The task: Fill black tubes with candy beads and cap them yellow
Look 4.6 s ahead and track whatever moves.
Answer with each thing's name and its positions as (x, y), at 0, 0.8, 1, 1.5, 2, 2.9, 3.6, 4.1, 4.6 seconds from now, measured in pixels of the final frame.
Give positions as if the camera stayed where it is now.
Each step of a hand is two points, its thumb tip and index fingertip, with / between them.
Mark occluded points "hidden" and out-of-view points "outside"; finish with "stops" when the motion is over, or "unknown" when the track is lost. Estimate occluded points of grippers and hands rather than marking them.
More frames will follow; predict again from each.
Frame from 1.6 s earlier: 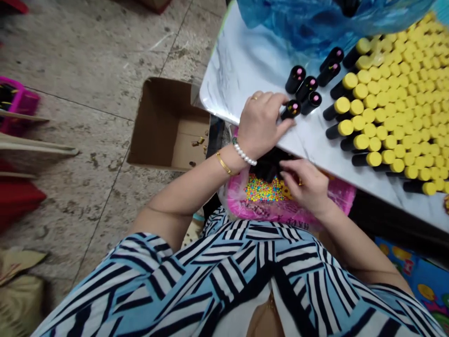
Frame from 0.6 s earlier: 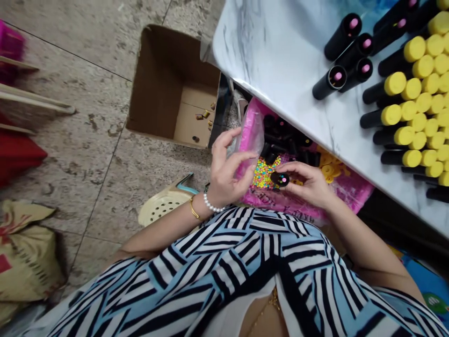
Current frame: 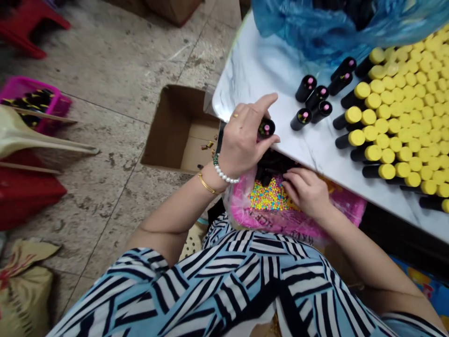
black tube with pink tip: (265, 128) (276, 110) stops
black tube with pink tip: hidden (270, 195) (276, 197) (263, 200) (269, 203) (277, 190) (279, 191) (252, 171) (240, 109)
left hand: (289, 143)/(285, 104) (287, 126)/(279, 93) (276, 168)/(274, 148) (247, 190)/(250, 181) (250, 188)/(254, 181) (266, 201)/(266, 193) (273, 205)/(270, 188) (265, 179)/(260, 164) (262, 120)/(248, 105)
right hand: (292, 183)/(289, 175) (286, 197)/(276, 185) (290, 204)/(280, 190) (272, 199)/(262, 198) (272, 195)/(264, 194) (291, 189)/(279, 185) (286, 194)/(282, 184) (281, 205)/(275, 197) (279, 208)/(271, 207)

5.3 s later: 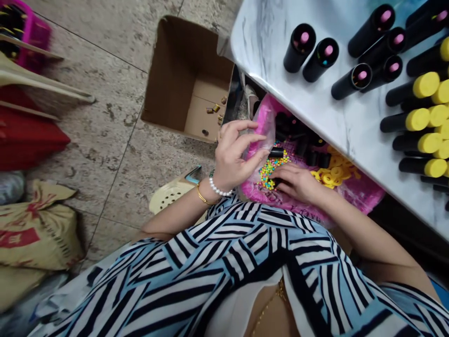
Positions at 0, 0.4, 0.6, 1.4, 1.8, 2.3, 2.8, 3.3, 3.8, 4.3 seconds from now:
black tube with pink tip: hidden hidden hidden (290, 172) (293, 180) (312, 189) (273, 183) (293, 179) (303, 183) (307, 185)
black tube with pink tip: (278, 182) (290, 177) (302, 169) (323, 185) (317, 189) hidden hidden hidden hidden hidden
left hand: (276, 152)/(270, 141) (280, 158)/(283, 148) (290, 156)/(291, 153) (298, 180)/(304, 162) (305, 182)/(299, 172) (298, 187)/(294, 176) (262, 170)/(267, 149) (265, 168)/(268, 147) (265, 170)/(271, 151) (265, 170)/(271, 153)
right hand: (285, 184)/(276, 180) (298, 181)/(290, 174) (306, 173)/(300, 163) (327, 192)/(329, 178) (321, 197)/(321, 184) (315, 199)/(321, 181) (278, 189)/(273, 185) (297, 189)/(296, 176) (307, 193)/(307, 178) (314, 198)/(315, 179)

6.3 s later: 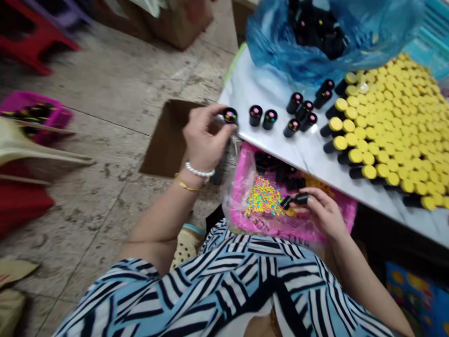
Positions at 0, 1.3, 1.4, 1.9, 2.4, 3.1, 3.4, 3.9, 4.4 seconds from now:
black tube with pink tip: (229, 116) (248, 101) stops
black tube with pink tip: (301, 199) (290, 212) (288, 213) (296, 205) hidden hidden hidden hidden hidden
black tube with pink tip: hidden hidden hidden hidden hidden (270, 187) (267, 195) (258, 203) (270, 198)
left hand: (236, 130)/(229, 110) (265, 178)/(268, 172) (267, 175)/(270, 168) (269, 167)/(270, 164) (251, 189)/(254, 171) (244, 187)/(240, 171) (244, 187)/(244, 174) stops
right hand: (312, 197)/(306, 191) (296, 201)/(287, 207) (295, 201)/(286, 204) (300, 203)/(293, 204) (263, 177)/(259, 176) (283, 188)/(275, 175) (273, 201)/(268, 184) (267, 205)/(261, 200) (277, 207)/(273, 194)

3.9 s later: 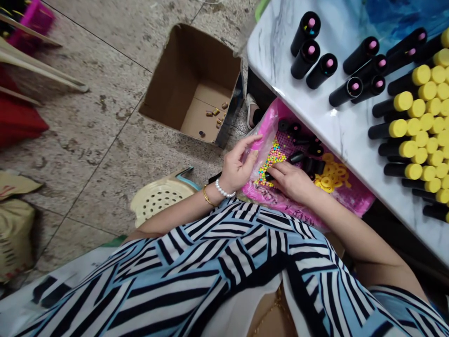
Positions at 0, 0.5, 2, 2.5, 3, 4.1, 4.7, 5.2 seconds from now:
black tube with pink tip: (346, 92) (346, 92) (346, 92) (346, 92) (346, 92) (346, 92) (346, 92) (364, 50)
black tube with pink tip: (322, 71) (322, 71) (322, 71) (322, 71) (322, 71) (322, 71) (322, 71) (342, 55)
black tube with pink tip: (305, 59) (305, 59) (305, 59) (305, 59) (305, 59) (305, 59) (305, 59) (326, 41)
black tube with pink tip: (306, 33) (306, 33) (306, 33) (306, 33) (306, 33) (306, 33) (306, 33) (338, 20)
black tube with pink tip: (270, 176) (291, 174) (346, 106) (346, 106) (346, 106) (346, 106) (346, 106) (349, 73)
black tube with pink tip: hidden hidden (288, 166) (271, 174) (284, 179) (363, 141) (351, 115) (363, 85)
black tube with pink tip: (361, 55) (361, 55) (361, 55) (361, 55) (361, 55) (361, 55) (361, 55) (371, 30)
black tube with pink tip: (370, 70) (370, 70) (370, 70) (370, 70) (370, 70) (370, 70) (370, 70) (385, 45)
black tube with pink tip: (370, 88) (370, 88) (370, 88) (370, 88) (370, 88) (370, 88) (370, 88) (376, 66)
left hand: (264, 154)/(268, 140) (266, 153)/(269, 139) (263, 161)/(264, 149) (258, 159)/(256, 142) (259, 157)/(259, 143) (260, 152)/(260, 140) (309, 99)/outside (332, 81)/(353, 21)
right hand: (279, 181)/(274, 173) (296, 185)/(295, 170) (295, 165)/(291, 161) (282, 177)/(272, 171) (291, 183)/(285, 172) (356, 154)/(373, 140) (335, 117)/(376, 92) (342, 92)/(379, 70)

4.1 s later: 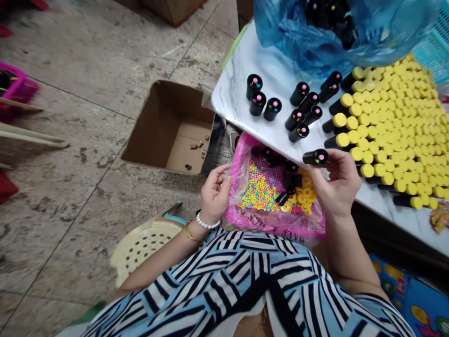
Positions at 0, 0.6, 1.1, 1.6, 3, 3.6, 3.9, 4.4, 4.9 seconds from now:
black tube with pink tip: (294, 119) (294, 119) (300, 92) (307, 94) stops
black tube with pink tip: (272, 109) (272, 109) (286, 97) (294, 96) stops
black tube with pink tip: (257, 103) (257, 103) (273, 89) (283, 87) stops
black tube with pink tip: (253, 86) (253, 86) (278, 76) (293, 76) stops
black tube with pink tip: (299, 132) (299, 132) (294, 109) (298, 108) stops
black tube with pink tip: (315, 157) (305, 138) (305, 116) (306, 120) stops
black tube with pink tip: hidden hidden hidden hidden (274, 186) (262, 190) (266, 192) (272, 195) (279, 188)
black tube with pink tip: (300, 94) (300, 94) (301, 80) (306, 80) stops
black tube with pink tip: (309, 103) (309, 103) (313, 88) (319, 91) stops
black tube with pink tip: (313, 115) (313, 115) (312, 102) (313, 106) stops
left hand: (239, 180)/(238, 168) (270, 130)/(258, 68) (286, 114)/(289, 75) (283, 111)/(289, 66) (265, 195)/(269, 184) (266, 198)/(265, 194) (258, 195)/(258, 190) (243, 188)/(244, 178) (249, 189)/(250, 181)
right hand: (315, 167)/(324, 154) (294, 140)/(320, 117) (294, 122)/(317, 102) unknown

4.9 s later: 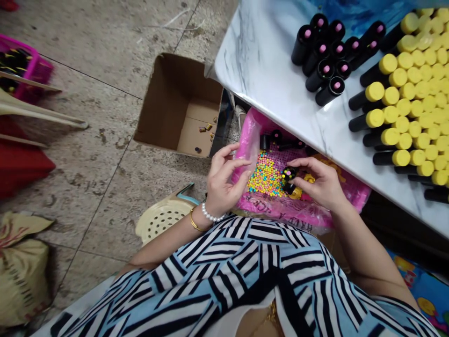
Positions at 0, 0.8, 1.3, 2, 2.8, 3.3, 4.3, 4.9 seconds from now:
black tube with pink tip: (289, 174) (272, 163) (266, 49) (280, 48) (288, 50) stops
black tube with pink tip: hidden hidden hidden hidden hidden (286, 180) (310, 102) (312, 93)
left hand: (256, 173)/(258, 165) (286, 170)/(287, 151) (285, 75)/(275, 52) (287, 55)/(270, 51) (284, 72)/(276, 50) (275, 75)/(276, 49) (291, 76)/(272, 75) (279, 136)/(273, 129)
right hand: (299, 181)/(298, 168) (293, 183)/(294, 170) (269, 148)/(270, 134) (272, 185)/(263, 181) (277, 193)/(269, 191) (293, 186)/(291, 177) (315, 110)/(325, 115) (287, 156)/(285, 142)

